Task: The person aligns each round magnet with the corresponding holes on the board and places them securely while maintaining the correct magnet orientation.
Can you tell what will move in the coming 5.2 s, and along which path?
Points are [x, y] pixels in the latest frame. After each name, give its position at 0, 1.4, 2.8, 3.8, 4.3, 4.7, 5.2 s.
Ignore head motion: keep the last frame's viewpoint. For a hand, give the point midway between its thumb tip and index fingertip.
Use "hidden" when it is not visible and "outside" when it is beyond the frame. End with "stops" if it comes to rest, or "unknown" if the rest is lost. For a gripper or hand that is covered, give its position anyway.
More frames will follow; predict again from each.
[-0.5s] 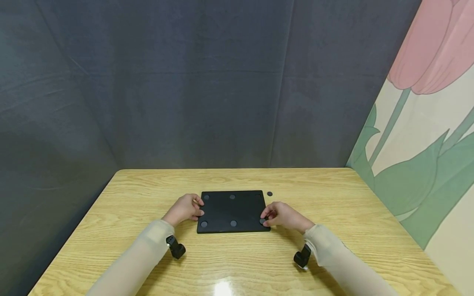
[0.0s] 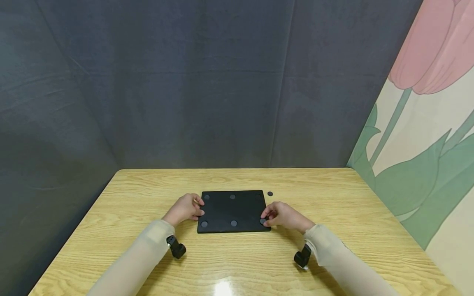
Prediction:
right hand: [268, 222] [268, 222] [277, 177] [277, 190] [276, 193] stops

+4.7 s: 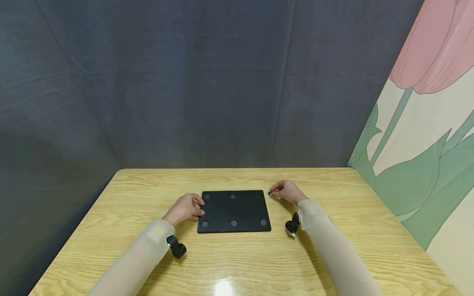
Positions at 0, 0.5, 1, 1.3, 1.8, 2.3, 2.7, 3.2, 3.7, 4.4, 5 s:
round dark gray magnet: [270, 193] [271, 192] [270, 192] [271, 193] [272, 193] [269, 193] [265, 190] [262, 189] [261, 191] [259, 194] [259, 194]
right hand: [276, 194] [276, 194] [276, 194] [276, 195] [277, 195] [275, 194] [272, 191] [267, 191] [266, 192] [263, 196] [264, 195]

